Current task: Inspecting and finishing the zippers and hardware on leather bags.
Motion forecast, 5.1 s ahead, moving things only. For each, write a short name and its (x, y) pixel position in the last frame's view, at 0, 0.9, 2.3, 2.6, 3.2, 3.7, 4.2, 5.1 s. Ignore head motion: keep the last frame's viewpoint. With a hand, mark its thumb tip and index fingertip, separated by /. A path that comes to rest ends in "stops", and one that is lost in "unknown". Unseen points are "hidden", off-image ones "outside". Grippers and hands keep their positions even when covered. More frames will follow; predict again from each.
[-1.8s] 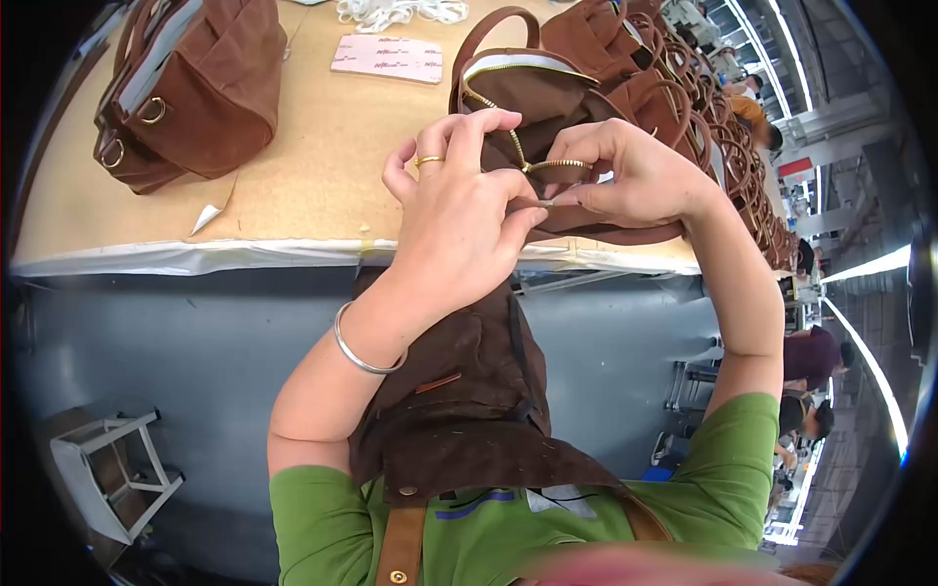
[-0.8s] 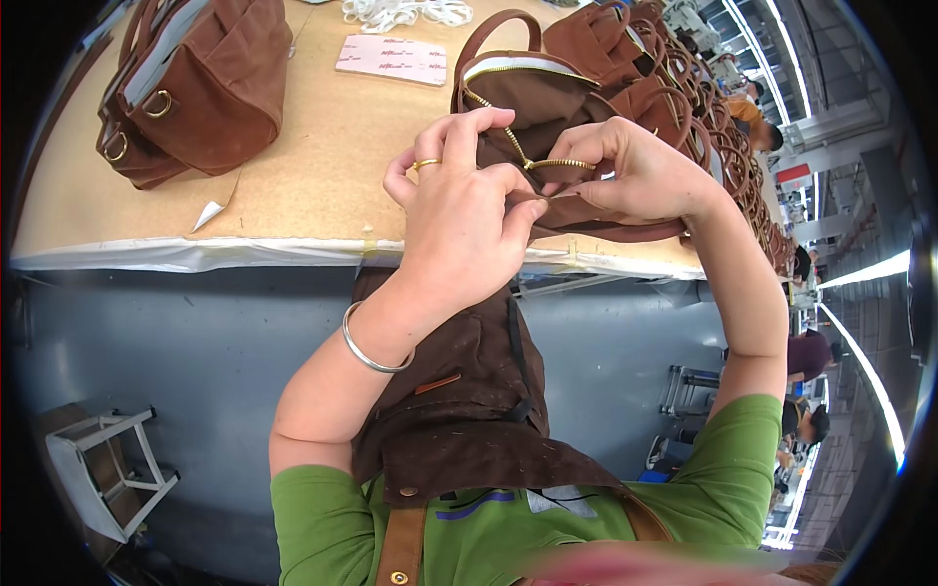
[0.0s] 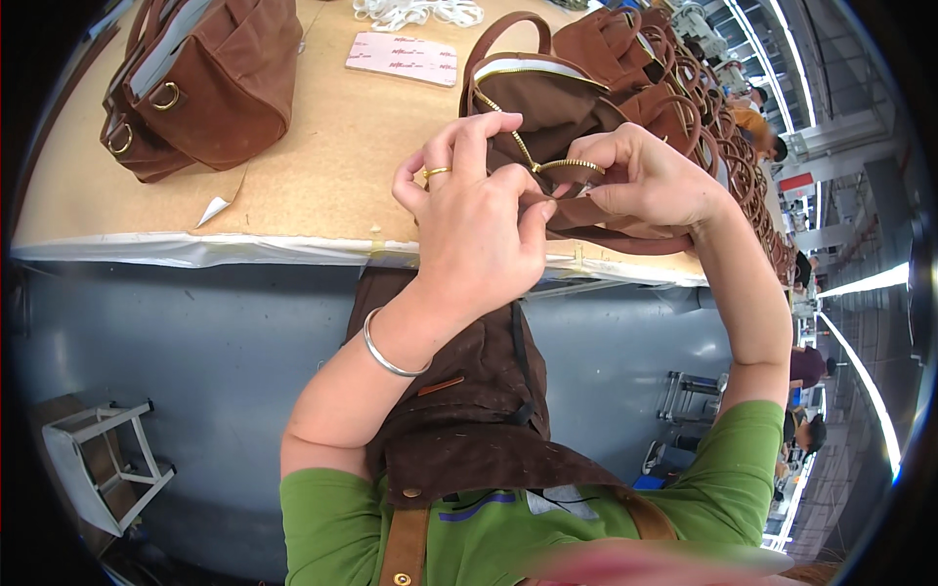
brown leather handbag with gold zipper: (560, 146) (558, 147) (559, 181) (556, 183) (549, 145) (506, 152) (504, 147) (528, 168)
left hand: (537, 215)/(529, 212) (533, 216)/(525, 214) (541, 153)/(536, 156) (522, 148)/(533, 145) (513, 227)/(508, 196) (532, 133)/(560, 110) (537, 123)/(543, 114) (574, 161)/(589, 154)
right hand: (598, 210)/(575, 206) (567, 218)/(556, 203) (580, 211)/(589, 191) (581, 218)/(589, 204) (625, 142)/(631, 143) (566, 139)/(594, 117) (583, 149)/(584, 123) (586, 156)/(582, 119)

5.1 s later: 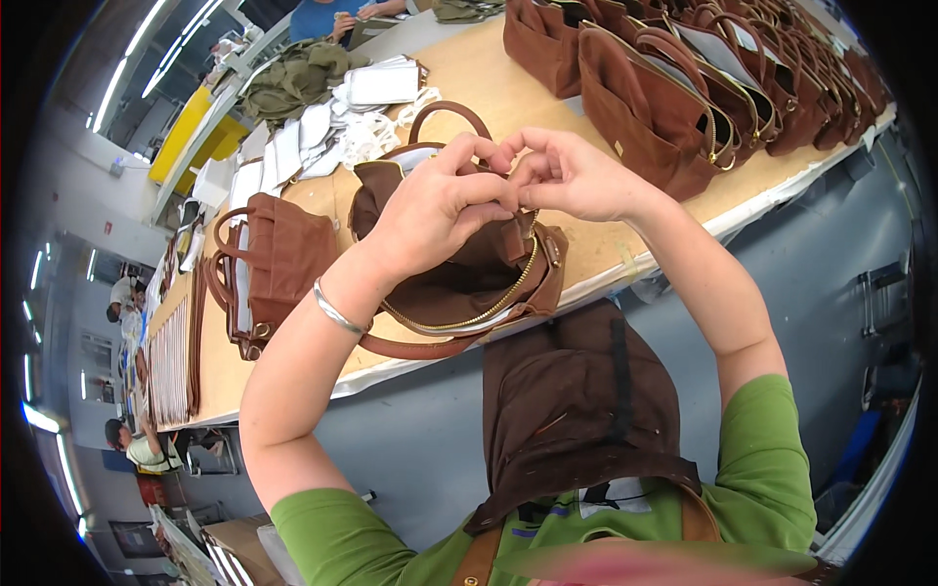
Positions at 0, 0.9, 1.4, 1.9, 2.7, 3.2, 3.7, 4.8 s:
left hand: (500, 216)/(501, 205) (502, 207)/(503, 192) (503, 240)/(502, 219) (496, 213)/(492, 202) (500, 210)/(491, 199) (496, 204)/(486, 199) stops
right hand: (515, 198)/(491, 168) (516, 186)/(495, 148) (519, 163)/(510, 149) (525, 197)/(517, 193) stops

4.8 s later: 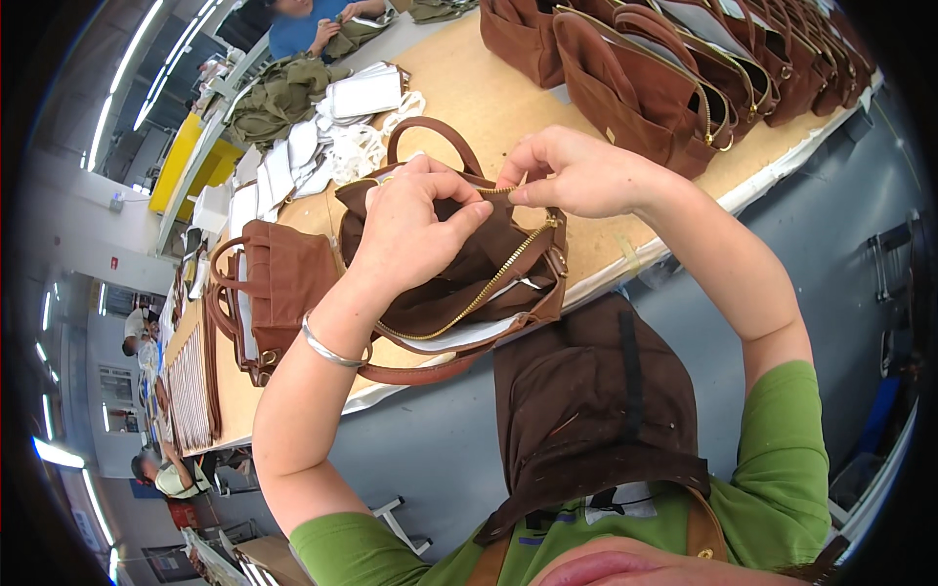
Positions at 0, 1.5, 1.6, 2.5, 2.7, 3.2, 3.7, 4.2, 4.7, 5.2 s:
brown leather handbag with gold zipper: (457, 264) (456, 263) (455, 265) (462, 259) (435, 243) (400, 228) (472, 262) (473, 264) (455, 255) (452, 246)
left hand: (483, 213)/(471, 210) (491, 214)/(484, 215) (491, 217)/(484, 217) (445, 244)/(466, 204) (471, 351)/(447, 288) (236, 235)/(215, 187) (449, 331)/(410, 302) (425, 289)/(410, 277) (404, 259)/(399, 250) (412, 246)/(410, 245)
right hand: (512, 205)/(511, 198) (515, 211)/(519, 202) (514, 215)/(518, 205) (532, 208)/(527, 201) (504, 113)/(489, 110) (475, 61)/(431, 80) (600, 339)/(571, 304) (447, 266)/(449, 257) (436, 257)/(441, 252) (430, 246)/(445, 241)

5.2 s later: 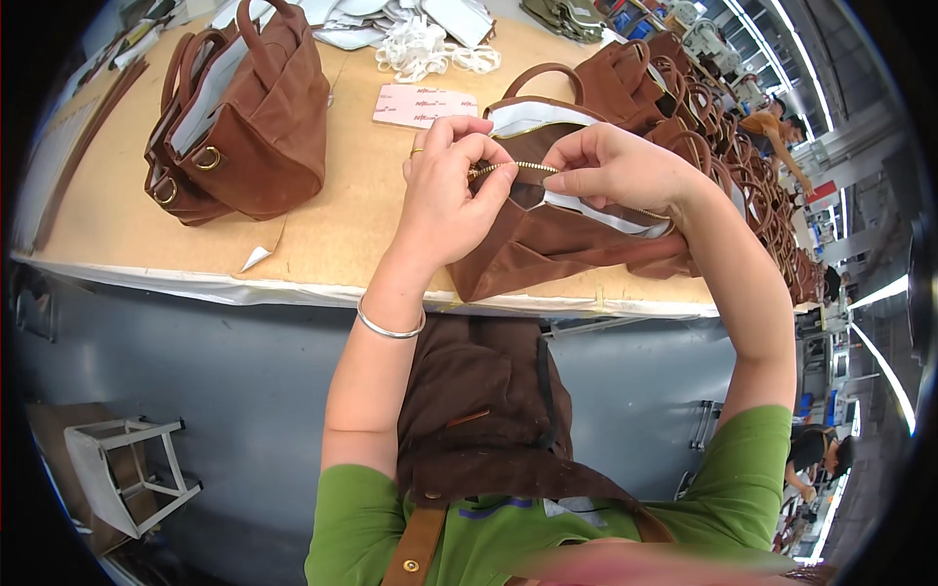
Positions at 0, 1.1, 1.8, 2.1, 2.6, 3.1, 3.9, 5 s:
brown leather handbag with gold zipper: (554, 202) (559, 204) (593, 238) (616, 243) (611, 240) (610, 238) (612, 239) (570, 205)
left hand: (507, 170)/(499, 167) (498, 180)/(501, 164) (543, 197)/(572, 209) (567, 231)/(565, 224) (599, 207)/(578, 216) (582, 202)/(560, 213) (581, 213)/(570, 216) (527, 200)/(550, 178)
right hand: (545, 187)/(550, 194) (552, 203)/(558, 210) (658, 283)/(640, 273) (644, 300)/(656, 285) (646, 229)/(652, 261) (645, 228)/(645, 258) (646, 235)/(642, 262) (579, 225)/(573, 224)

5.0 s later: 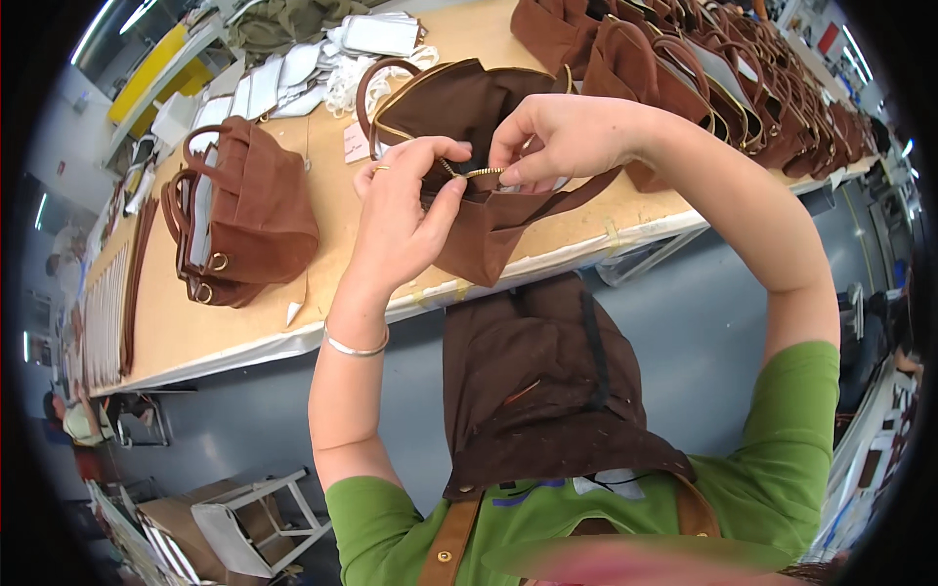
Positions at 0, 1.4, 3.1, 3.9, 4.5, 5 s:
brown leather handbag with gold zipper: (491, 168) (475, 166) (475, 166) (465, 200) (441, 222) (454, 217)
left hand: (447, 185)/(456, 156) (470, 172)/(463, 173) (411, 189)/(404, 170) (473, 145)/(469, 119) (456, 146)/(456, 126) (492, 173)/(502, 159)
right hand: (507, 182)/(508, 183) (501, 170)/(512, 178) (544, 177)/(523, 166) (522, 161)/(524, 134) (509, 166)/(508, 171) (510, 157)/(503, 171)

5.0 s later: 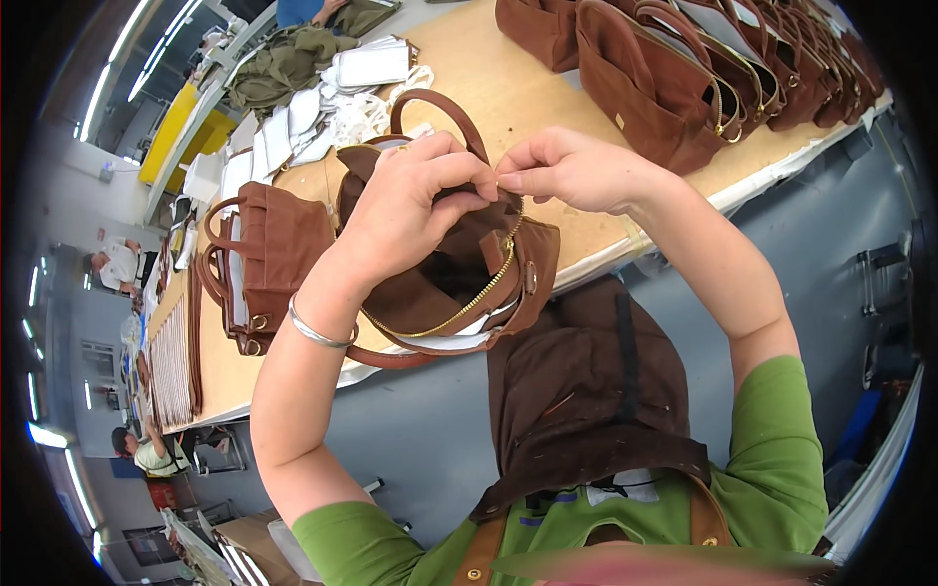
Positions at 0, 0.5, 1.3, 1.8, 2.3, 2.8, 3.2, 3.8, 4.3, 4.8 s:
brown leather handbag with gold zipper: (451, 256) (457, 249) (463, 247) (462, 246) (463, 247) (474, 249) (478, 248) (481, 254) stops
left hand: (482, 205)/(488, 190) (482, 197)/(477, 184) (497, 196)/(481, 188) (504, 206)/(500, 195) (486, 205)/(483, 190) (510, 200)/(504, 185) (516, 192)/(513, 184) (528, 218)/(517, 200) (526, 208)/(517, 201) (519, 221)/(516, 209)
right hand: (499, 183)/(499, 197) (516, 190)/(513, 187) (519, 184)/(517, 186) (518, 186)/(518, 185) (522, 177)/(525, 178) (544, 176)/(539, 179) (550, 197)/(543, 199) (559, 205)/(546, 198) (554, 197)/(548, 200) (558, 209)/(547, 218)

